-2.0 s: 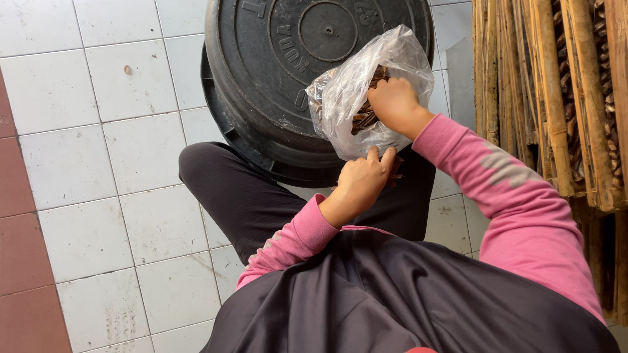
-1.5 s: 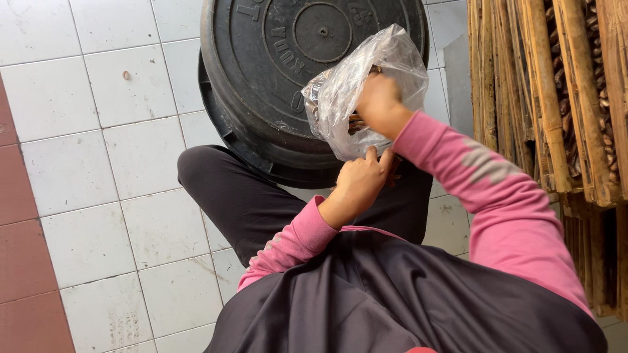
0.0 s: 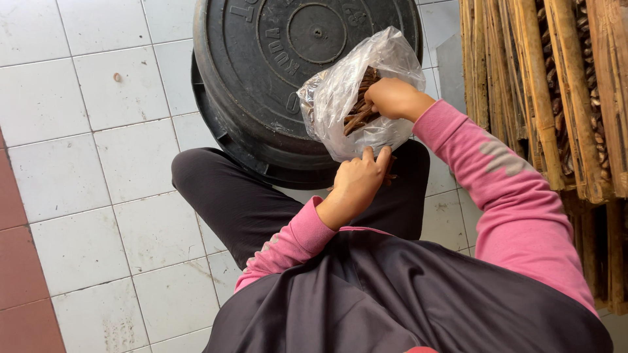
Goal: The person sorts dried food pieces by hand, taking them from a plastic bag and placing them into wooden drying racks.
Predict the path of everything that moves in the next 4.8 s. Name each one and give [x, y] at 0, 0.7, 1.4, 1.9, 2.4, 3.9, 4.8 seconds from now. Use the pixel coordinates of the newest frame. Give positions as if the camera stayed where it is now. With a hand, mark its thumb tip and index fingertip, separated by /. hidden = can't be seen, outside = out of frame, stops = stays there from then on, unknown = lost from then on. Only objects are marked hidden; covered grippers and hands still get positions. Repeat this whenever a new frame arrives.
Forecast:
handful of dried banana strips: [387, 173] [382, 176] [372, 110] [369, 120] [306, 126] [330, 179] [286, 112]
dried banana strip: hidden hidden [409, 106] [419, 89] [383, 113] [387, 93] [387, 93]
left hand: [370, 174]/[382, 148] [378, 175]/[380, 152] [372, 95]/[374, 80] [380, 117]/[372, 89] [325, 136]/[302, 95] [342, 191]/[337, 169] [314, 115]/[292, 91]
right hand: [378, 108]/[375, 107] [374, 103]/[374, 100] [405, 81]/[387, 79] [422, 77]/[423, 68] [380, 84]/[376, 81] [314, 185]/[315, 177] [399, 147]/[404, 138]

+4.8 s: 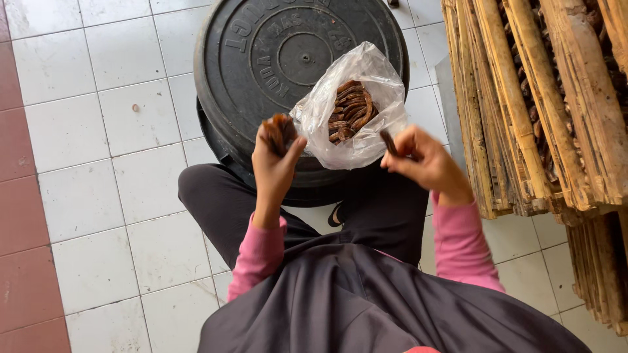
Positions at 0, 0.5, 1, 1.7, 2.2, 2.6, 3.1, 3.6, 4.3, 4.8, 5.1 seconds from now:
clear plastic bag of dried banana strips: [350, 108] [350, 108] [350, 108] [350, 108] [350, 108] [350, 108] [354, 118] [363, 121] [344, 120] [333, 114] [326, 117]
handful of dried banana strips: [280, 135] [299, 119] [303, 118] [304, 111] [304, 114] [305, 124] [304, 123] [305, 124] [363, 183] [267, 95] [274, 107]
left hand: [304, 137]/[284, 117] [331, 127]/[292, 99] [329, 125]/[295, 99] [326, 121]/[288, 90] [325, 125]/[289, 92] [323, 138]/[291, 103] [321, 134]/[288, 102] [318, 133]/[290, 104] [379, 194]/[351, 155] [314, 111]/[245, 68] [277, 111]/[251, 72]
right hand: [387, 163]/[391, 154] [352, 118]/[349, 115] [362, 120]/[364, 119] [372, 125]/[374, 123] [365, 118]/[366, 115] [336, 149]/[332, 145] [359, 114]/[352, 114] [360, 118]/[343, 110] [334, 70]/[316, 71] [312, 167]/[318, 163] [334, 170]/[317, 164]

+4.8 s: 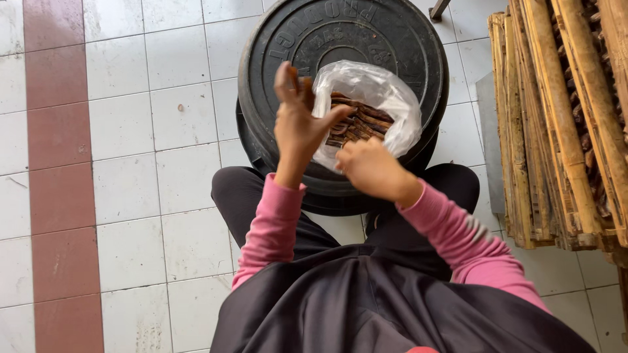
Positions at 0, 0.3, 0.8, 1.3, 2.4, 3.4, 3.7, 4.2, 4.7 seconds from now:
clear plastic bag of dried banana strips: [364, 115] [357, 118] [345, 111] stops
handful of dried banana strips: [300, 92] [305, 105] [299, 108] [284, 105] [282, 105] [303, 110] [305, 120] [276, 106] [282, 99]
left hand: [346, 111]/[281, 64] [308, 108]/[286, 68] [304, 118]/[282, 75] [290, 120]/[262, 76] [288, 111]/[254, 75] [307, 115]/[286, 94] [313, 118]/[287, 93] [297, 111]/[265, 83] [291, 108]/[268, 75]
right hand: [338, 167]/[344, 164] [360, 171]/[343, 164] [323, 123]/[310, 122] [320, 137]/[317, 125] [330, 117]/[332, 119] [322, 141]/[322, 103] [333, 123]/[326, 107] [323, 107]/[317, 102] [323, 122]/[319, 116]

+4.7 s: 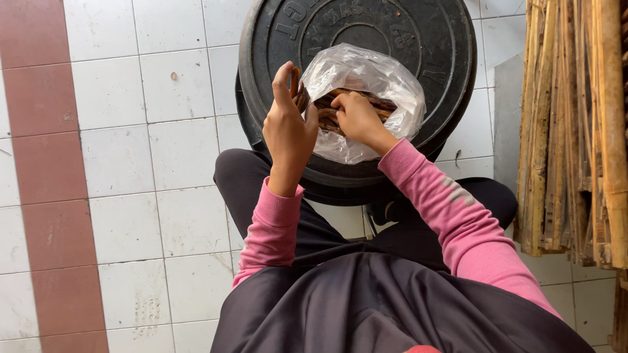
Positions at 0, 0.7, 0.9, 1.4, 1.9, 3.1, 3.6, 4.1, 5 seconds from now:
handful of dried banana strips: [298, 92] [298, 93] [299, 93] [300, 94] [300, 93] [297, 97] [282, 102] [324, 101] [275, 113]
left hand: [307, 102]/[284, 64] [309, 101]/[284, 66] [309, 101]/[284, 66] [309, 99]/[286, 63] [308, 100]/[285, 64] [308, 102]/[282, 68] [267, 98]/[263, 72] [329, 110]/[298, 72] [313, 115]/[253, 91]
right hand: [337, 111]/[333, 103] [328, 114]/[340, 104] [330, 123]/[342, 120] [323, 92]/[319, 90] [322, 107]/[329, 104] [333, 112]/[338, 107] [336, 103]/[339, 101] [345, 110]/[342, 106] [344, 106]/[335, 98]

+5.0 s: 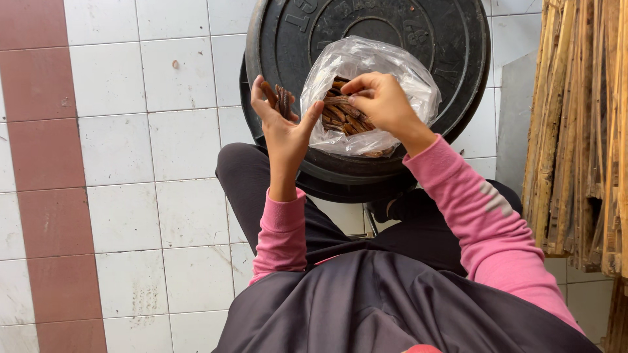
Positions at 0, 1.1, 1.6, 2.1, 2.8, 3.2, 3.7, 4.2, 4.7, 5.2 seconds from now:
handful of dried banana strips: [281, 102] [316, 94] [323, 101] [313, 95] [310, 68] [328, 64] [313, 101] [294, 99] [293, 98] [322, 71]
left hand: [319, 105]/[259, 79] [327, 101]/[298, 60] [344, 107]/[320, 65] [327, 90]/[297, 59] [340, 65]/[327, 45] [345, 67]/[341, 54] [349, 121]/[342, 119] [317, 103]/[314, 104] [315, 95]/[311, 93] [349, 81]/[329, 42]
right hand: [350, 98]/[342, 90] [339, 97]/[336, 83] [351, 96]/[346, 82] [344, 95]/[334, 82] [356, 78]/[347, 74] [369, 77]/[367, 63] [370, 124]/[366, 124] [339, 123]/[343, 129] [342, 128]/[340, 125] [356, 110]/[357, 87]

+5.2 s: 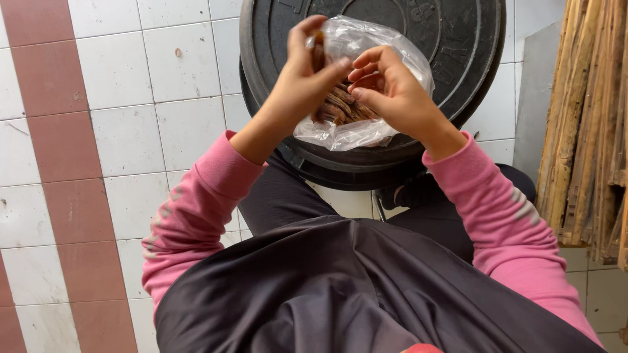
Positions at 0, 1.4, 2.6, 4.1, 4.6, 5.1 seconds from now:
handful of dried banana strips: [317, 53] [239, 99] [264, 108] [248, 98] hidden hidden
left hand: [346, 63]/[324, 20] [268, 88]/[233, 69] [232, 89]/[230, 68] [278, 96]/[223, 74] [314, 114]/[264, 80] [295, 143]/[268, 99]
right hand: [355, 94]/[356, 69] [358, 83]/[350, 80] [314, 95]/[322, 95] [311, 96]/[314, 93] [339, 106]/[335, 99] [313, 118]/[314, 120]

